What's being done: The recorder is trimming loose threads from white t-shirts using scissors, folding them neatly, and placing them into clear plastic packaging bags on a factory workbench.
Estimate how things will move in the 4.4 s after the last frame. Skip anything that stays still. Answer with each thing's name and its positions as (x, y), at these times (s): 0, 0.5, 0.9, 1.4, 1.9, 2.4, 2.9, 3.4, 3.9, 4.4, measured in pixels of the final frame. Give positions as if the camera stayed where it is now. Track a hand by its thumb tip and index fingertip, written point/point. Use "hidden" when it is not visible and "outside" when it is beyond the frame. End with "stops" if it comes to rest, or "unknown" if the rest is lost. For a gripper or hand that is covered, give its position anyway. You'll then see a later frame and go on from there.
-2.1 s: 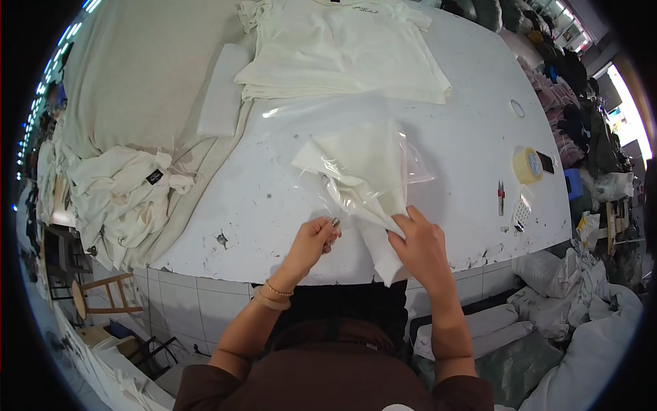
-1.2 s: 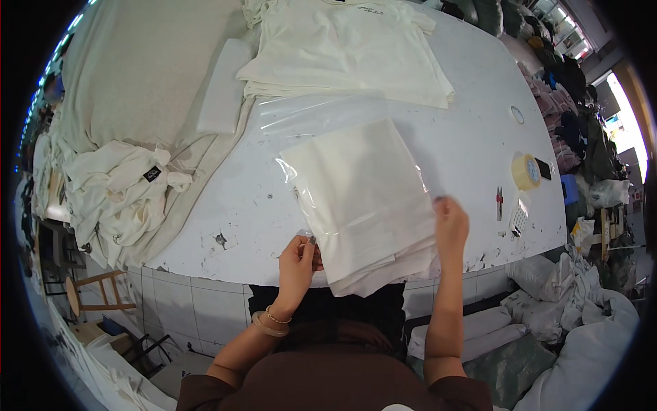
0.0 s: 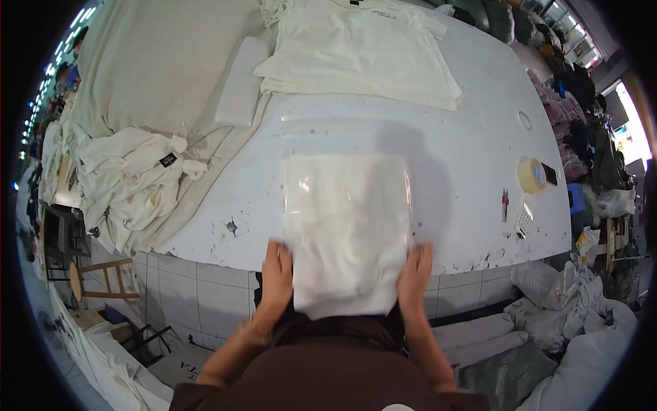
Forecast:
folded white t-shirt with black script: (347, 234) (363, 168) (356, 166) (344, 190) (356, 195) (405, 194) (387, 169) (374, 166) (374, 155) (371, 157)
clear plastic bag: (347, 234) (362, 178) (358, 180) (347, 207) (359, 207) (408, 204) (386, 177) (373, 176) (372, 164) (371, 164)
left hand: (282, 248)/(283, 251) (286, 231)/(293, 241) (289, 254)/(299, 256) (365, 224)/(374, 192) (382, 245)/(389, 210) (327, 225)/(333, 194) (300, 229)/(303, 215) (307, 239)/(303, 214) (304, 208)/(301, 190) (375, 239)/(378, 235)
right hand: (416, 250)/(414, 251) (437, 228)/(429, 233) (448, 239)/(441, 238) (407, 207)/(406, 191) (417, 183)/(419, 179) (455, 178)/(450, 154) (295, 208)/(291, 177) (438, 240)/(437, 240) (433, 222)/(434, 223) (389, 268)/(388, 263)

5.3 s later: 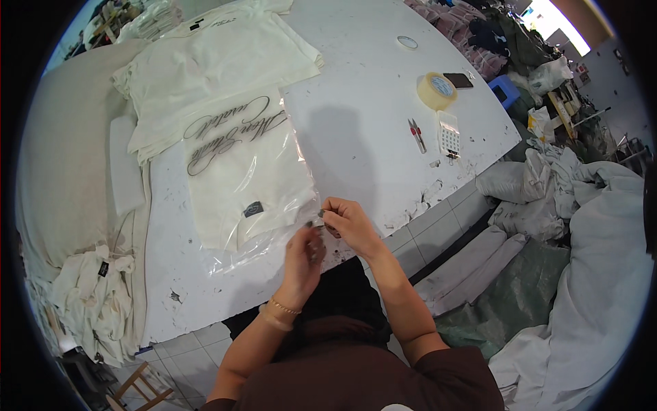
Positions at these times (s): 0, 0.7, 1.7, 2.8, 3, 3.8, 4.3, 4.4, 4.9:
stack of M size sticker sheets: (449, 136) (445, 133) (383, 165) (388, 164) (384, 167) (383, 173) (385, 171) (386, 170) (385, 165)
black binder clip: (452, 154) (449, 150) (394, 141) stops
small size sticker: hidden hidden hidden hidden hidden hidden (382, 146) (378, 144) (296, 164)
left hand: (307, 226)/(314, 235) (186, 275)/(200, 290) (298, 238)/(305, 253) (381, 145)/(379, 156) (378, 159)/(381, 154) (379, 159)/(381, 150) (380, 160)/(380, 151) (376, 174)/(373, 166) (324, 224)/(307, 193)
right hand: (323, 216)/(325, 222) (449, 152)/(454, 148) (407, 144)/(412, 139) (395, 174)/(401, 169) (392, 172)/(394, 167) (385, 152)/(387, 148) (387, 149)/(388, 147) (380, 144)/(380, 142) (299, 161)/(305, 156)

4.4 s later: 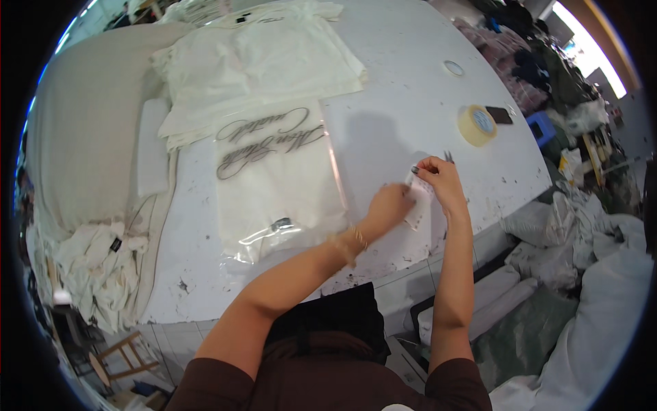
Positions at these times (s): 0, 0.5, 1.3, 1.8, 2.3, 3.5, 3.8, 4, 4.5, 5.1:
folded white t-shirt with black script: (277, 177) (277, 177) (273, 201) (388, 23) (406, 32) stops
clear plastic bag: (279, 185) (279, 185) (273, 209) (386, 25) (404, 32) stops
stack of M size sticker sheets: (417, 200) (416, 196) (416, 196) (416, 196) (416, 196) (358, 176) (325, 186) (312, 184) (293, 179) (285, 178)
black binder clip: (430, 172) (430, 172) (430, 172) (430, 172) (430, 172) (387, 136) (408, 177) (400, 197) stops
small size sticker: (413, 173) (328, 177) hidden hidden hidden hidden hidden hidden hidden hidden
left hand: (406, 202)/(404, 193) (345, 244)/(335, 210) (322, 294)/(313, 263) (330, 296)/(336, 288) (377, 231)/(381, 214) (359, 185)/(371, 153) (315, 175)/(347, 131) (302, 176)/(337, 128) (279, 165)/(308, 123) (298, 181)/(302, 141)
right hand: (415, 172)/(415, 170) (331, 176)/(338, 172) (291, 175)/(288, 172) (431, 19)/(427, 22) (445, 165)/(446, 163) (388, 111)/(405, 103) (413, 167)/(426, 165) (404, 192)/(412, 188) (322, 200)/(318, 202) (322, 200)/(323, 188)

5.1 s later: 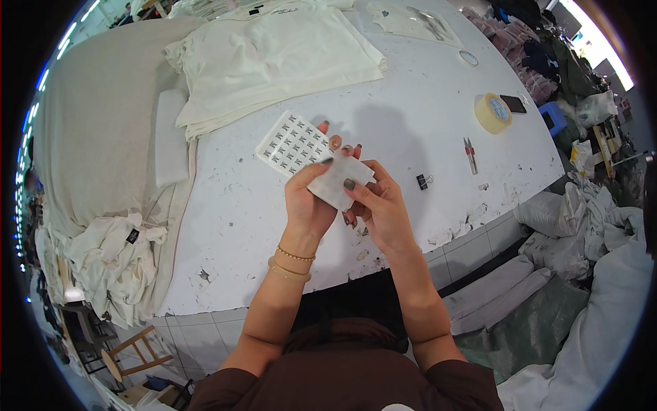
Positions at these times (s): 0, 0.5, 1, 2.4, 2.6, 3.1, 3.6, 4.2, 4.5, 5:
stack of M size sticker sheets: (313, 160) (299, 158) (287, 155) (299, 157) (296, 156) (285, 159) (267, 157) (271, 159) (273, 165) (287, 196)
black binder clip: (422, 182) (422, 182) (379, 182) (357, 171) (351, 175) (339, 182) (342, 194) (345, 201) (352, 195) (370, 241)
left hand: (327, 164)/(328, 125) (306, 155)/(307, 126) (297, 160)/(298, 120) (325, 177)/(317, 123) (321, 178)/(311, 119) (295, 173)/(273, 117) (274, 179)/(253, 109) (290, 184)/(270, 116) (310, 191)/(280, 115) (306, 215)/(299, 166)
right hand: (350, 182)/(349, 171) (432, 168)/(438, 170) (387, 175)/(400, 175) (368, 168)/(392, 181) (369, 165)/(394, 177) (348, 185)/(377, 198) (329, 207)/(365, 226) (354, 193)/(389, 202) (362, 188)/(396, 197) (368, 214)/(349, 221)

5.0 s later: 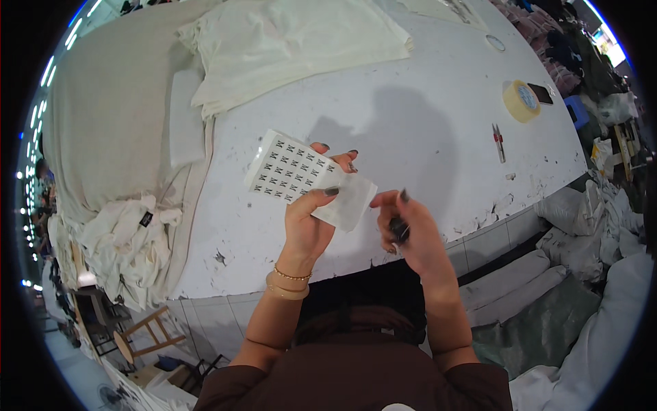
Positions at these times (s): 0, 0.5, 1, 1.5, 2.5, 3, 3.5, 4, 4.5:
stack of M size sticker sheets: (311, 179) (322, 206) (322, 200) (318, 207) (294, 231) (294, 212) (290, 201) (293, 206) (300, 213)
black binder clip: (399, 230) (374, 209) (383, 228) (364, 218) (392, 181) (370, 178) stops
left hand: (331, 200)/(324, 147) (280, 223)/(265, 183) (333, 203)/(339, 186) (329, 206)/(338, 189) (269, 201)/(272, 176) (273, 181)/(297, 176) (271, 173)/(281, 168) (264, 175)/(268, 165) (272, 182)/(278, 167)
right hand: (396, 201)/(376, 207) (358, 211)/(353, 199) (362, 228)/(390, 184) (345, 224)/(366, 176) (380, 178)/(390, 176) (286, 257)/(299, 214) (284, 231)/(303, 203) (328, 197)/(326, 194) (389, 152)/(386, 156)

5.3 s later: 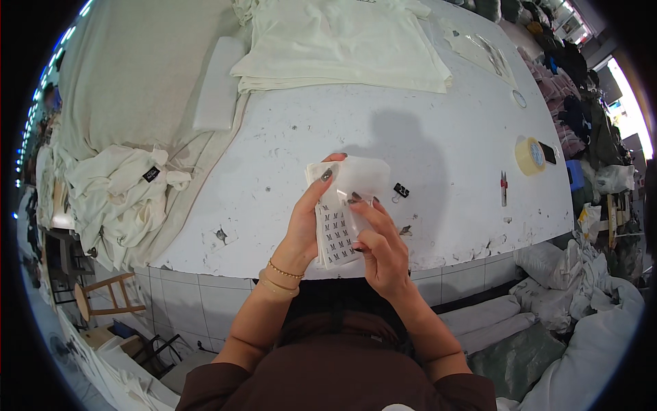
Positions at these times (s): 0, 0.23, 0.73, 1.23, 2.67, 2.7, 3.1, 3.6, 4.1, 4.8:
stack of M size sticker sheets: (335, 216) (331, 215) (335, 213) (332, 216) (357, 206) (358, 207) (357, 215) (347, 212) (337, 203) (336, 208)
nearly empty L size sticker sheet: (363, 190) (355, 197) (416, 190) (350, 211) (340, 240) (339, 240) hidden hidden hidden hidden
left hand: (332, 180)/(342, 159) (333, 197)/(337, 159) (330, 188)/(345, 158) (328, 175)/(349, 154) (321, 167)/(350, 150) (325, 169)/(352, 151) (344, 195)/(351, 160) (333, 187)/(341, 158) (331, 176)/(334, 158) (330, 189)/(327, 139)
right hand: (352, 240)/(363, 238) (358, 242)/(361, 233) (413, 182)/(410, 174) (362, 190)/(369, 196) (377, 201)/(380, 197) (377, 198)/(380, 194) (368, 202)/(387, 184) (368, 222)/(370, 191) (331, 238)/(337, 201) (358, 228)/(349, 223)

